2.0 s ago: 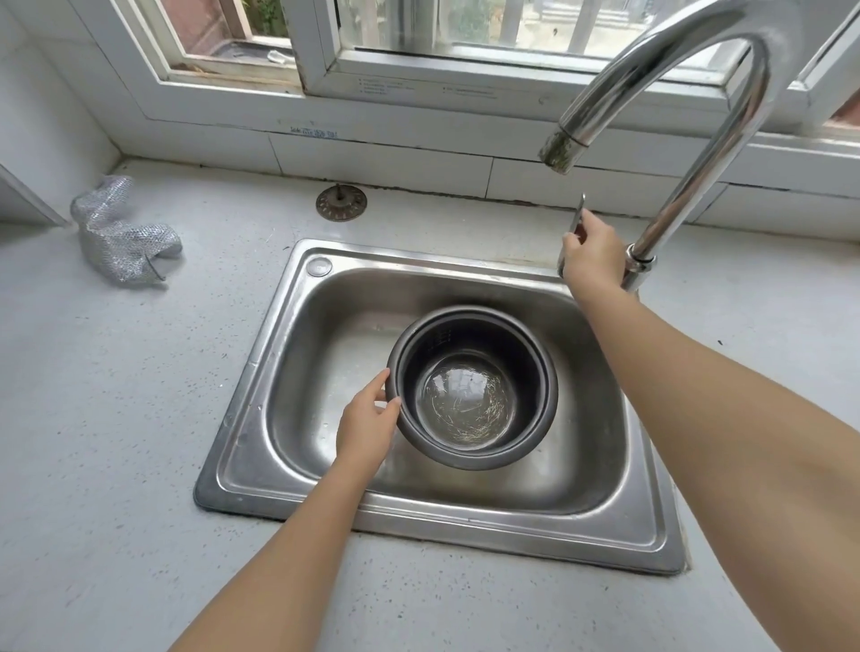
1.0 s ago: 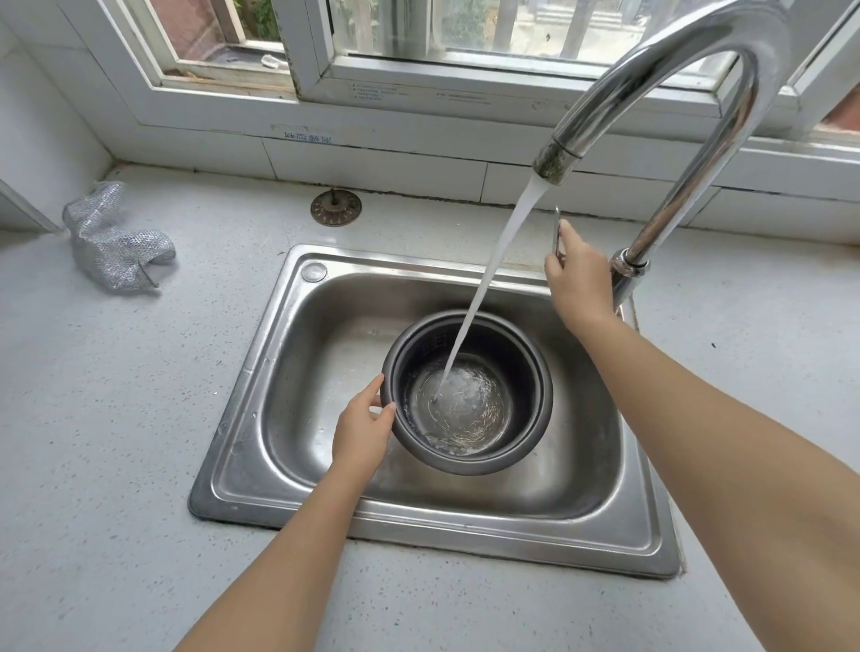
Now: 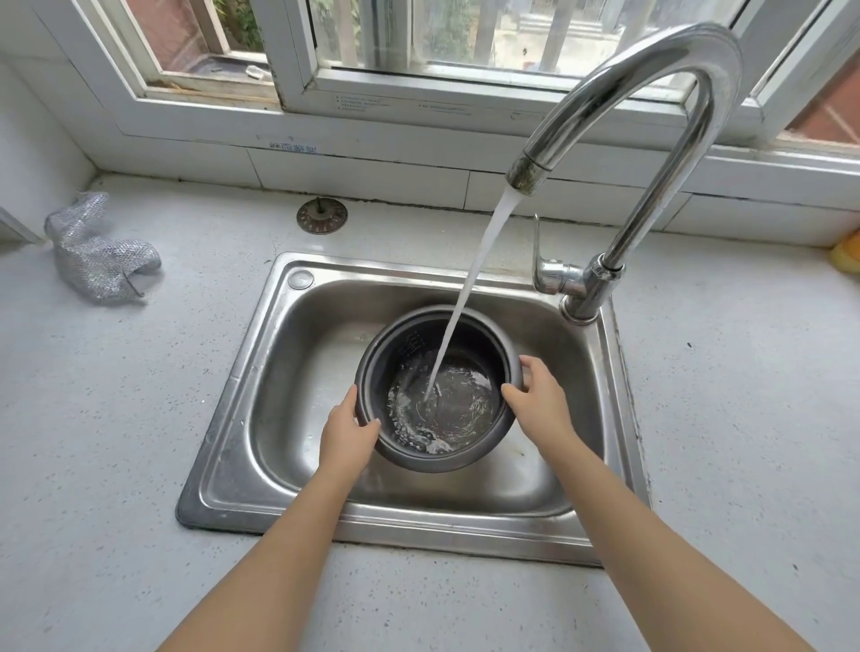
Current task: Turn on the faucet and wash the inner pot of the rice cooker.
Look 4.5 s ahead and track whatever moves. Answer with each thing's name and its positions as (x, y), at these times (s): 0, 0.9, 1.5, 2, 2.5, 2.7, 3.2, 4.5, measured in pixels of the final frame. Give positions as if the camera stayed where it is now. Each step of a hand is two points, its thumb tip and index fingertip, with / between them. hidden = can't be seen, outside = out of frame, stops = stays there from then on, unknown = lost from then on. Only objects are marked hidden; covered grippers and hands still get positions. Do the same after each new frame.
left hand: (375, 419)/(361, 382) (366, 423)/(377, 407) (381, 428)/(372, 402) (356, 413)/(350, 401) (363, 409)/(354, 396) (366, 407)/(357, 391) stops
right hand: (506, 385)/(508, 359) (502, 373)/(502, 377) (492, 353)/(488, 317) (500, 391)/(501, 365) (505, 388)/(504, 353) (463, 416)/(457, 413) (414, 438)/(425, 457) (445, 431)/(463, 450)

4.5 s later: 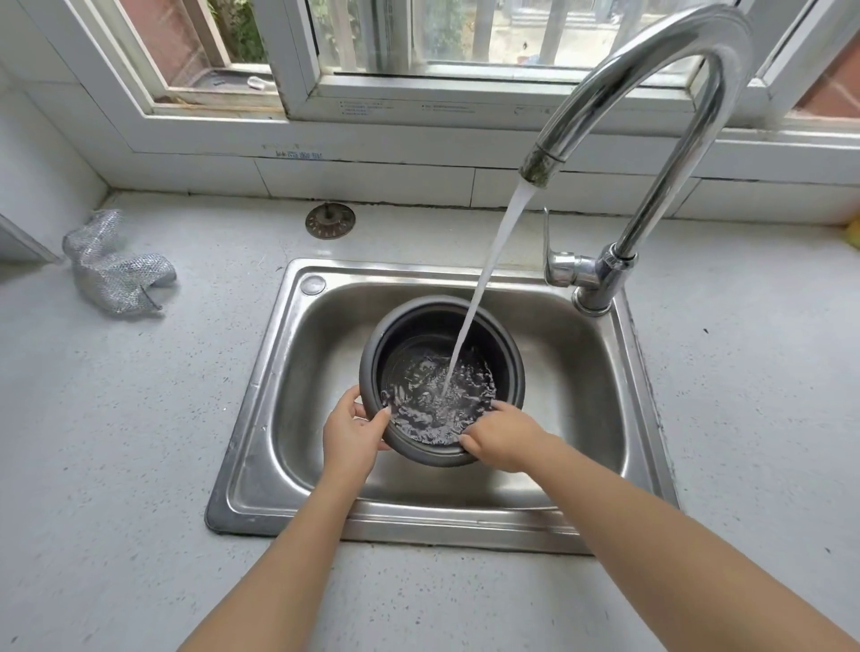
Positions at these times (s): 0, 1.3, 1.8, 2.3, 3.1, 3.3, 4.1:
left hand: (385, 410)/(378, 390) (398, 426)/(374, 402) (387, 429)/(385, 385) (373, 402)/(377, 338) (384, 394)/(364, 353) (398, 429)/(370, 394) (374, 408)/(359, 351)
right hand: (463, 428)/(482, 446) (473, 450)/(465, 435) (444, 447)/(466, 454) (469, 433)/(480, 442) (485, 441)/(468, 420) (483, 449)/(464, 424) (477, 412)/(485, 394)

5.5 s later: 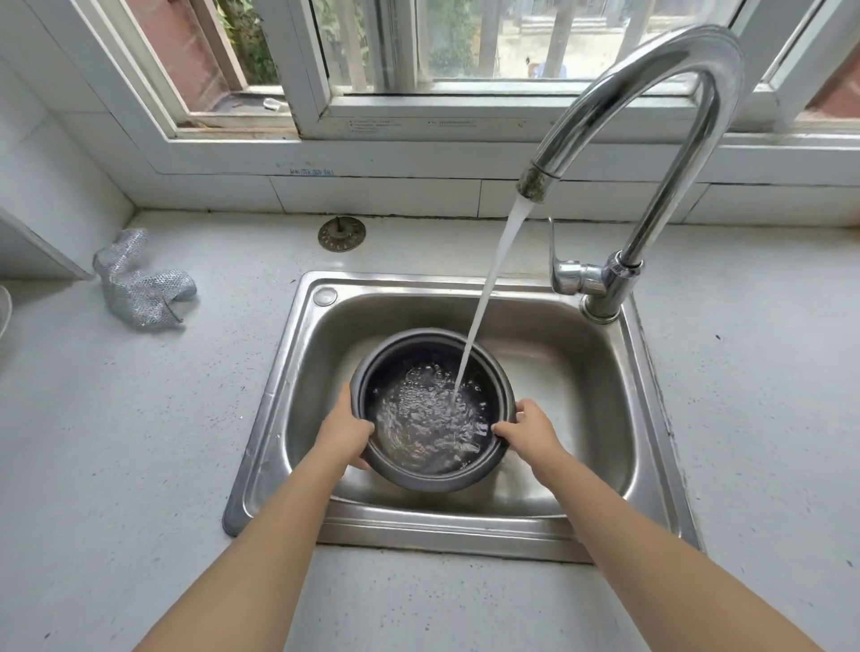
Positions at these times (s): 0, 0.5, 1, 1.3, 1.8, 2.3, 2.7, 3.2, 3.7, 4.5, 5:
rice cooker inner pot: (433, 409) (435, 409) (450, 409) (448, 399) (443, 400) (449, 407) (449, 404) (442, 401) (443, 399) (435, 396) (431, 391)
left hand: (366, 426)/(356, 379) (374, 442)/(350, 400) (386, 437)/(394, 436) (384, 424)/(393, 425) (415, 433)/(415, 422) (421, 409)/(426, 394) (412, 367)/(422, 365) (412, 354)/(426, 359) (398, 354)/(412, 353) (363, 343)/(385, 362) (358, 351)/(375, 360)
right hand: (495, 428)/(502, 415) (497, 402)/(498, 390) (500, 361)/(499, 373) (508, 360)/(493, 337) (501, 365)/(487, 330) (495, 374)/(490, 343) (490, 363)/(483, 352) (467, 382)/(454, 358) (486, 347)/(476, 336) (507, 346)/(484, 350) (506, 379)/(481, 391)

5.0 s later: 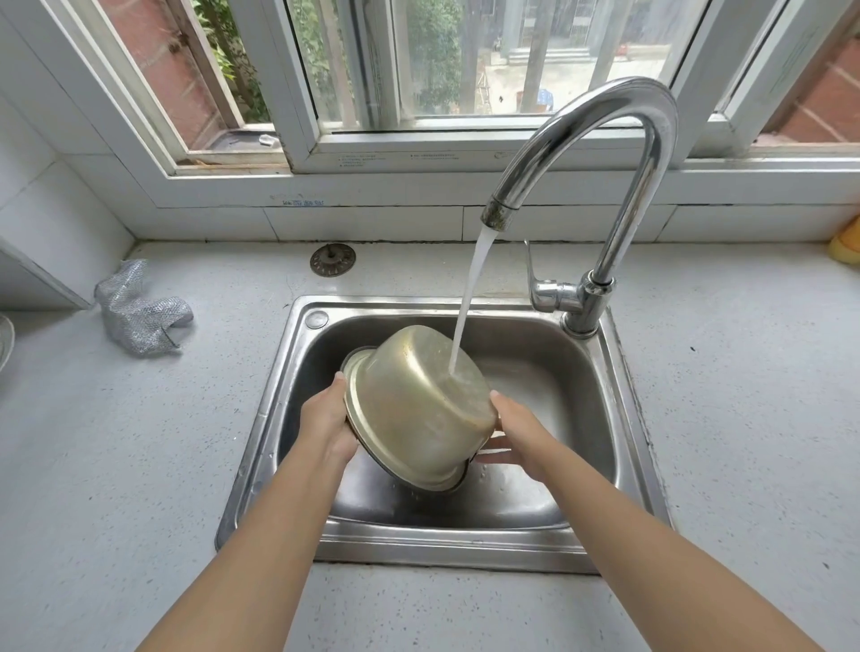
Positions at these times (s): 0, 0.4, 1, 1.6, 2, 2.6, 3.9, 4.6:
rice cooker inner pot: (418, 407) (427, 407) (429, 419) (423, 411) (424, 409) (423, 397) (447, 409) (432, 404)
left hand: (347, 371)/(363, 379) (376, 361)/(388, 369) (416, 368)/(435, 368) (402, 364)/(421, 363) (367, 354)/(396, 364) (377, 355)/(397, 356) (427, 421)/(424, 406) (370, 439)/(372, 434)
right hand: (491, 394)/(468, 406) (487, 383)/(469, 399) (467, 359)/(450, 354) (459, 365)/(444, 350) (502, 369)/(479, 379) (477, 389)/(464, 404) (479, 399)/(483, 410) (488, 425)/(488, 428)

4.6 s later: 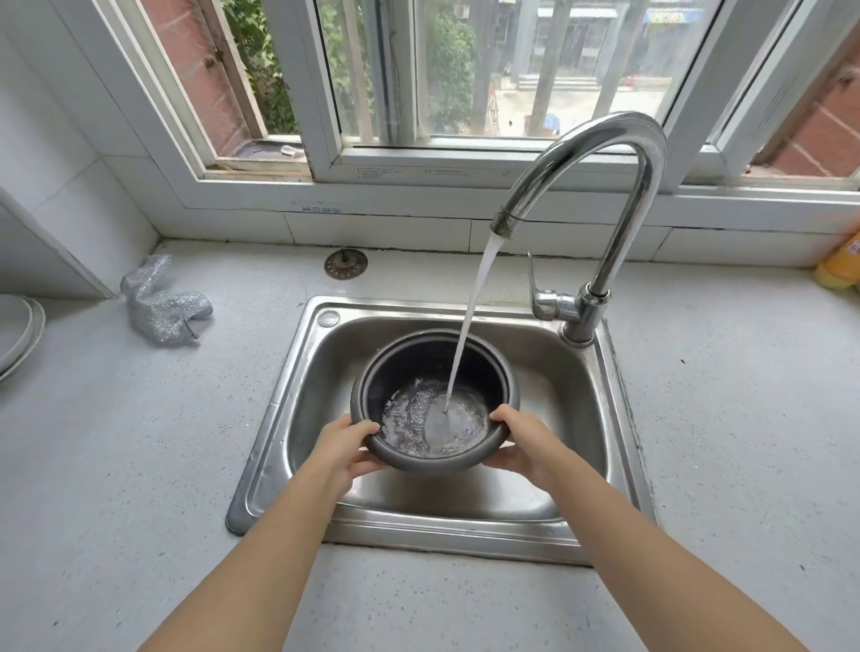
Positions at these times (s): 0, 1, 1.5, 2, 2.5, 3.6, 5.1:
rice cooker inner pot: (435, 401) (433, 397) (427, 385) (427, 400) (430, 428) (445, 414) (433, 421)
left hand: (376, 431)/(378, 427) (379, 444)/(377, 422) (378, 431)/(379, 421) (365, 425)/(372, 413) (367, 427)/(380, 412) (389, 408)/(398, 379) (371, 401)/(378, 398)
right hand: (488, 423)/(487, 426) (499, 396)/(504, 385) (499, 393)/(501, 367) (499, 415)/(495, 382) (505, 422)/(484, 396) (517, 425)/(508, 412) (504, 410)/(509, 364)

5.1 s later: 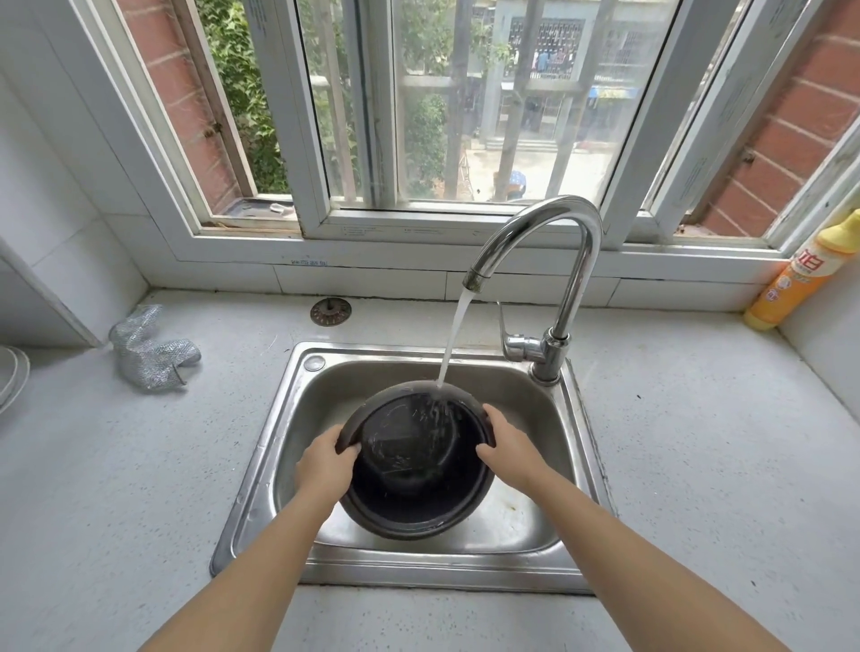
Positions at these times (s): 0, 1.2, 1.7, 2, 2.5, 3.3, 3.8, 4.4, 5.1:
rice cooker inner pot: (415, 458) (426, 474) (425, 468) stops
left hand: (356, 440)/(363, 438) (368, 499)/(360, 469) (366, 487)/(361, 462) (370, 480)/(367, 454) (354, 456)/(367, 451) (360, 450)/(376, 405) (358, 451)/(376, 407) (358, 451)/(375, 406) (367, 453)/(372, 450)
right hand: (481, 445)/(484, 402) (490, 474)/(479, 452) (493, 467)/(489, 449) (493, 465)/(482, 435) (498, 442)/(495, 418) (508, 341)/(490, 304) (505, 345)/(493, 307) (514, 349)/(504, 304) (483, 475)/(479, 471)

